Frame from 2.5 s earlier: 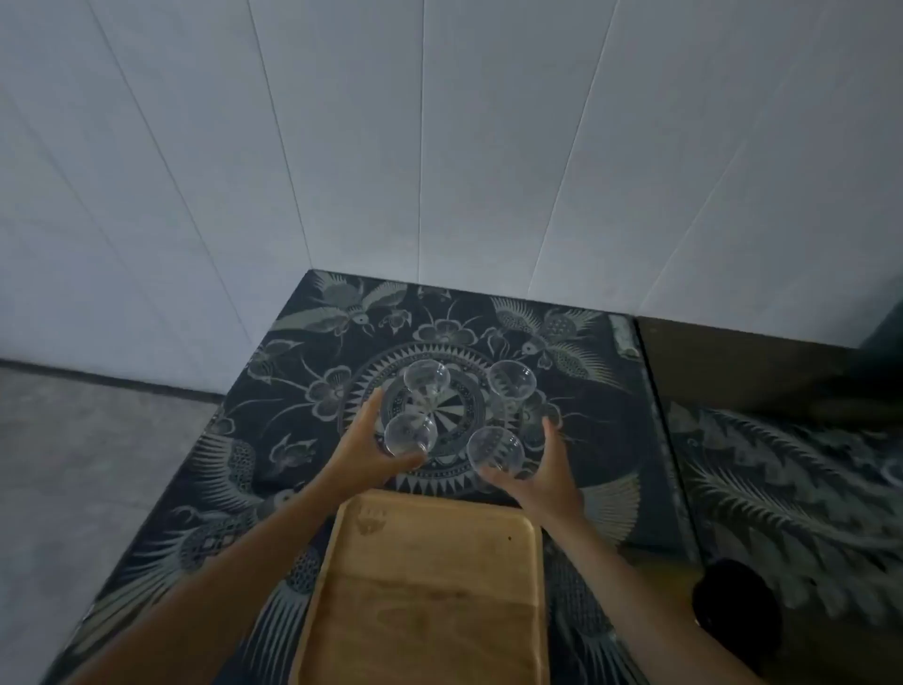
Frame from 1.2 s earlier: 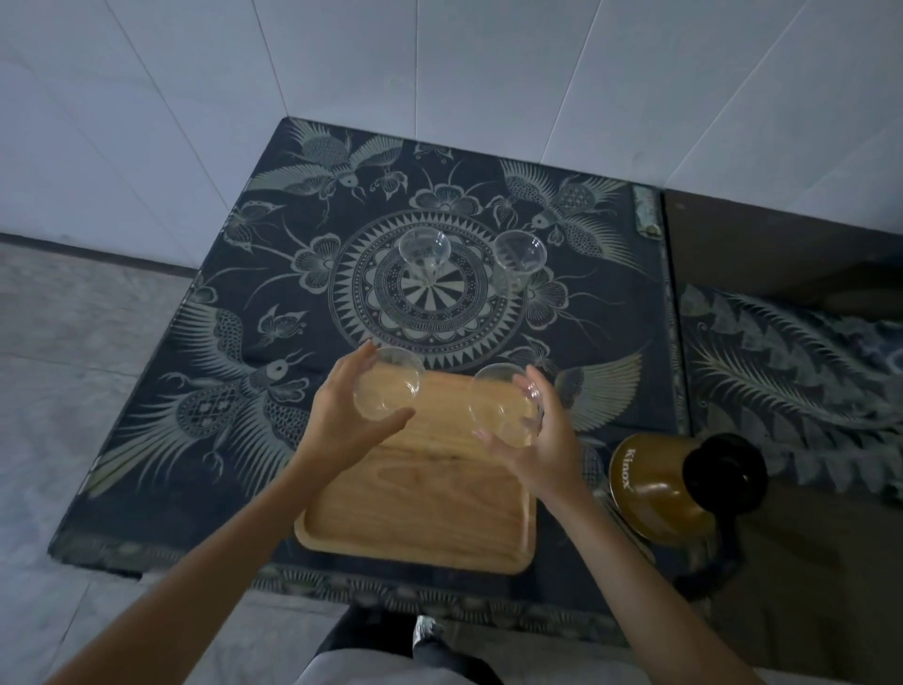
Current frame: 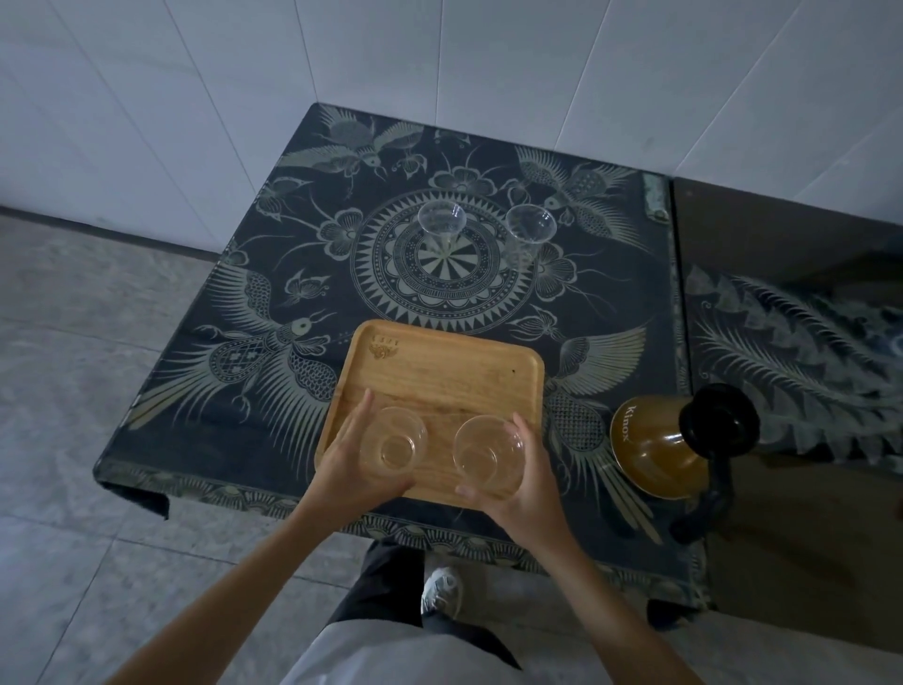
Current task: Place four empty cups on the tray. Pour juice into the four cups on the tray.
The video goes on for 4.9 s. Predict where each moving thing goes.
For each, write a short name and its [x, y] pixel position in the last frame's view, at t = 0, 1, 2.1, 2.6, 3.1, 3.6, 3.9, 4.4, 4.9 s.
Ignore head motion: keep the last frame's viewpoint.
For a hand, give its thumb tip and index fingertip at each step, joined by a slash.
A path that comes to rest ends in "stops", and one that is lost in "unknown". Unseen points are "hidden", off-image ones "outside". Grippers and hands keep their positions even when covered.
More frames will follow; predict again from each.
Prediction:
clear plastic cup: [442, 226] [442, 226] [430, 217] [418, 304] [406, 354] [408, 358] stops
clear plastic cup: [529, 229] [529, 229] [533, 234] [516, 315] [502, 363] stops
left hand: [420, 485]/[371, 389] [435, 250]/[391, 192] [441, 235]/[417, 197] [422, 334]/[406, 276] [408, 384]/[395, 322] [411, 398]/[397, 323] [425, 358]/[408, 280] [572, 330]/[573, 231] [680, 450]/[689, 343]
right hand: [456, 490]/[512, 413] [510, 249]/[571, 225] [512, 254]/[561, 221] [496, 339]/[542, 291] [483, 389]/[525, 336] [484, 398]/[531, 336] [515, 376]/[569, 314] [673, 352]/[750, 315] [746, 465]/[807, 430]

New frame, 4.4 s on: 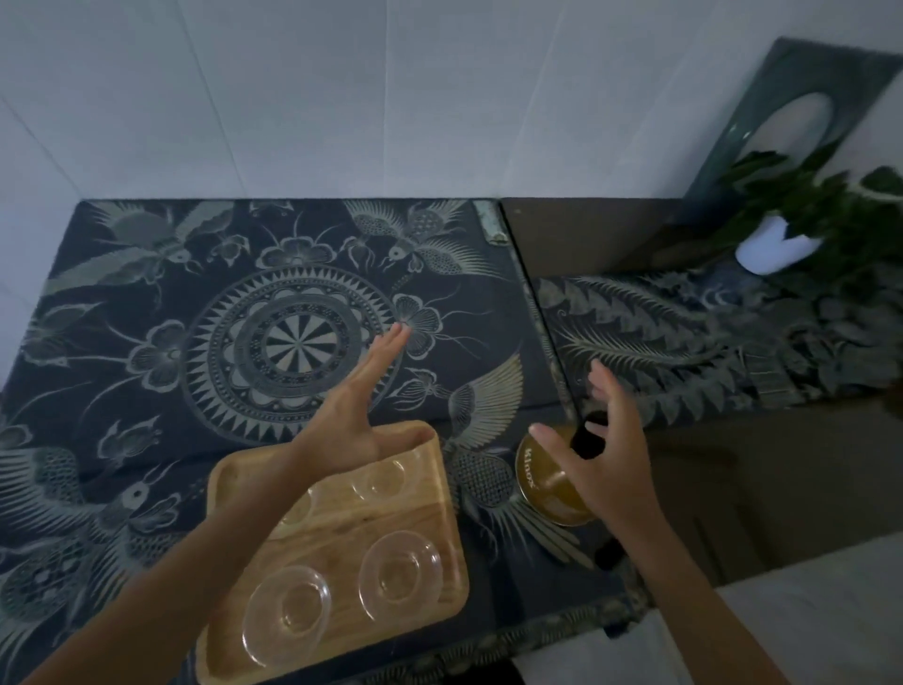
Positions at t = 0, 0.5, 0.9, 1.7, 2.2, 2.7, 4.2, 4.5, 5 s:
juice pot with black lid and handle: [567, 470] [567, 470] [567, 470] [582, 465] [596, 483] [586, 528] [531, 602] [531, 597] [532, 590]
left hand: [439, 433]/[408, 324] [577, 498]/[552, 389] [600, 519]/[547, 414] [621, 511]/[552, 429] [634, 531]/[552, 446] [592, 581]/[532, 497] [540, 656]/[475, 607] [540, 654]/[475, 605] [536, 644]/[478, 597]
right hand: [538, 427]/[592, 361] [633, 493]/[668, 436] [605, 516]/[638, 452] [626, 481]/[616, 447] [653, 480]/[630, 452] [649, 519]/[613, 494] [527, 587]/[463, 617] [517, 587]/[451, 616] [506, 570]/[438, 601]

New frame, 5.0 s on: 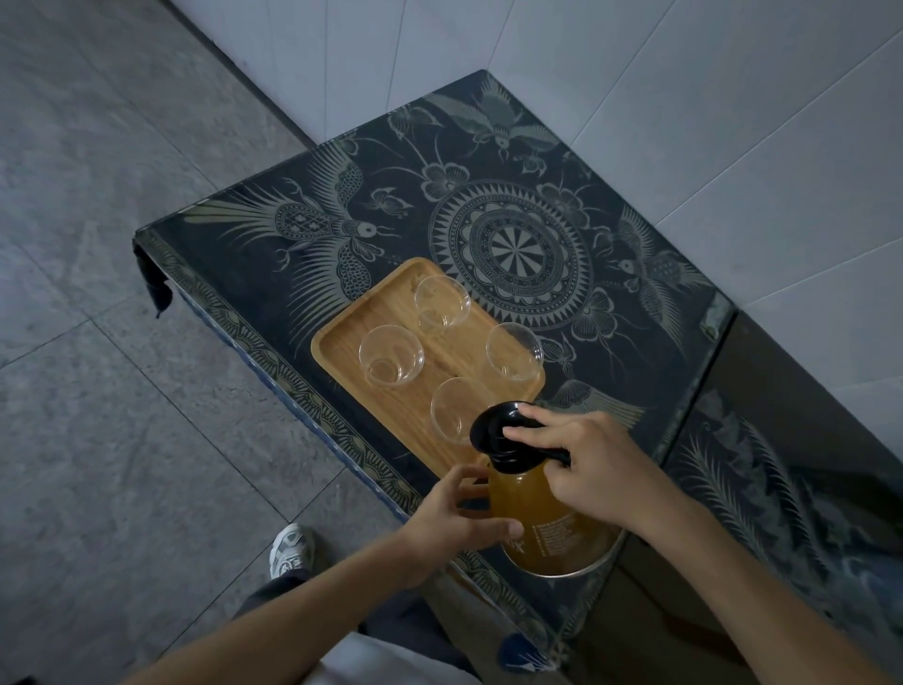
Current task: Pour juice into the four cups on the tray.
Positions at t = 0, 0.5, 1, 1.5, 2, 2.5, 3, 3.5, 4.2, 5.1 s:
juice pot with black lid and handle: [543, 504] [551, 496] [558, 495] [561, 498] [563, 501] [566, 505] [571, 505] [570, 501] [570, 493] [626, 432]
left hand: [520, 527]/[500, 473] [529, 518]/[508, 464] [531, 516]/[511, 465] [532, 518]/[513, 469] [535, 524]/[515, 476] [536, 530]/[518, 484] [539, 528]/[517, 481] [540, 524]/[518, 474] [540, 503]/[523, 437] [597, 448]/[570, 403]
right hand: [561, 456]/[504, 423] [559, 446]/[500, 416] [555, 442]/[495, 414] [557, 443]/[493, 416] [557, 441]/[491, 415] [559, 443]/[488, 422] [564, 440]/[492, 418] [568, 441]/[500, 413] [613, 454]/[551, 400] [654, 393]/[599, 358]

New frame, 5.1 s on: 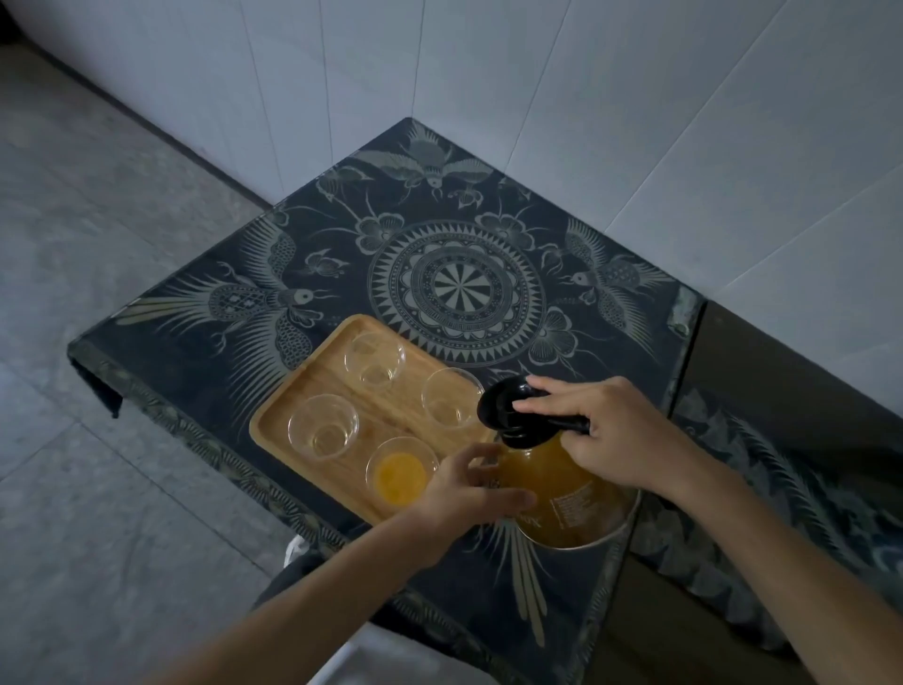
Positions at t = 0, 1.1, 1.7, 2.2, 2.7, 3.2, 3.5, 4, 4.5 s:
juice pot with black lid and handle: [557, 477] [546, 456] [550, 456] stops
left hand: [532, 498]/[508, 448] [521, 481]/[500, 448] [525, 484]/[504, 452] [526, 480]/[505, 450] stops
right hand: [575, 432]/[510, 405] [537, 406]/[475, 390] [537, 399]/[472, 385] [539, 394]/[474, 382] [536, 393]/[470, 380] [538, 395]/[473, 385] [538, 395]/[474, 385] [536, 390]/[471, 384] [535, 388]/[470, 382]

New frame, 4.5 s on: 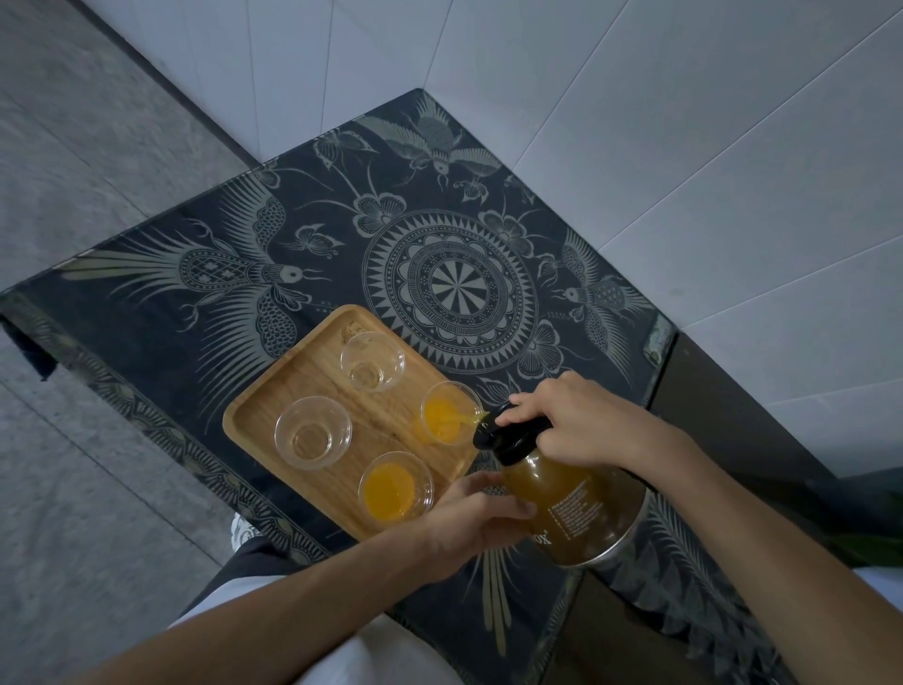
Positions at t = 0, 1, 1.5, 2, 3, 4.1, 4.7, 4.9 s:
juice pot with black lid and handle: [564, 494] [582, 489] [560, 465] [501, 427] [472, 420] [463, 400] stops
left hand: [535, 516]/[514, 482] [551, 511]/[516, 461] [517, 483]/[494, 435] [463, 444]/[445, 405] [434, 439]/[424, 410] [428, 421]/[423, 402] [429, 420]/[418, 400] [428, 419]/[416, 398]
right hand: [558, 430]/[486, 411] [588, 431]/[518, 400] [563, 409]/[495, 376] [500, 359]/[428, 333] [462, 351]/[391, 333] [446, 327]/[380, 318] stops

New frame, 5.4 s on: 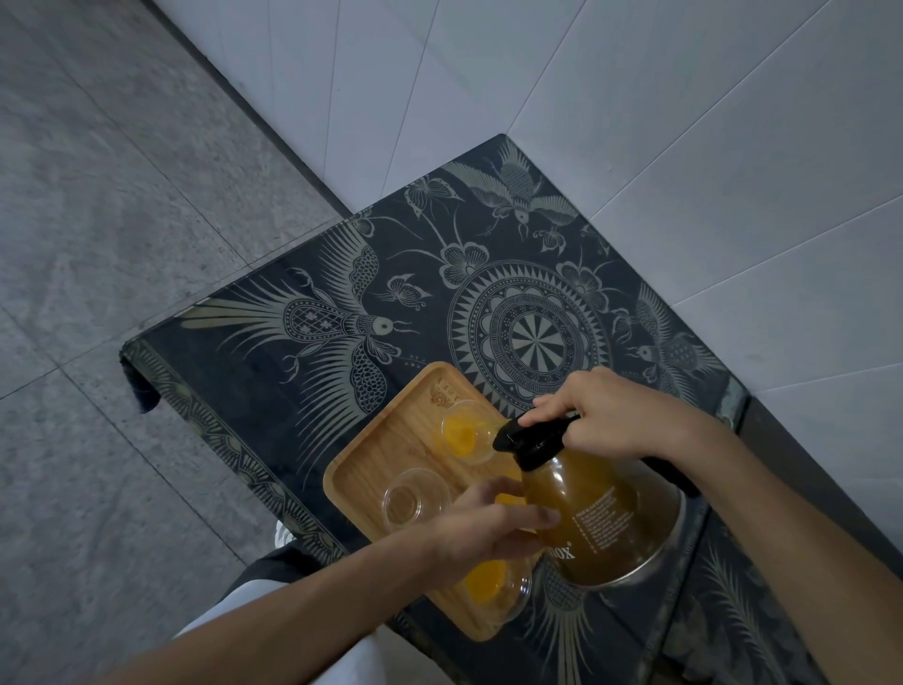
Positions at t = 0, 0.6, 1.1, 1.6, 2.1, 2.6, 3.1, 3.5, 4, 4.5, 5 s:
juice pot with black lid and handle: [597, 508] [599, 513] [598, 517] [597, 519] [608, 527] [630, 599] [592, 649] [557, 648] [538, 639] [536, 635] [532, 627]
left hand: [556, 525]/[530, 489] [557, 527]/[532, 490] [553, 534]/[529, 496] [552, 540]/[524, 499] [563, 540]/[531, 489] [574, 606]/[540, 537] [545, 666]/[508, 577] [514, 671]/[480, 585] [490, 657]/[471, 592] [487, 654]/[478, 599] [488, 644]/[482, 592]
right hand: [575, 428]/[510, 418] [578, 434]/[512, 420] [572, 438]/[510, 423] [579, 440]/[512, 425] [604, 451]/[529, 417] [632, 527]/[554, 484] [599, 579]/[511, 540] [556, 577]/[469, 538] [519, 558]/[435, 530] [506, 550]/[426, 530] [498, 542]/[423, 527]

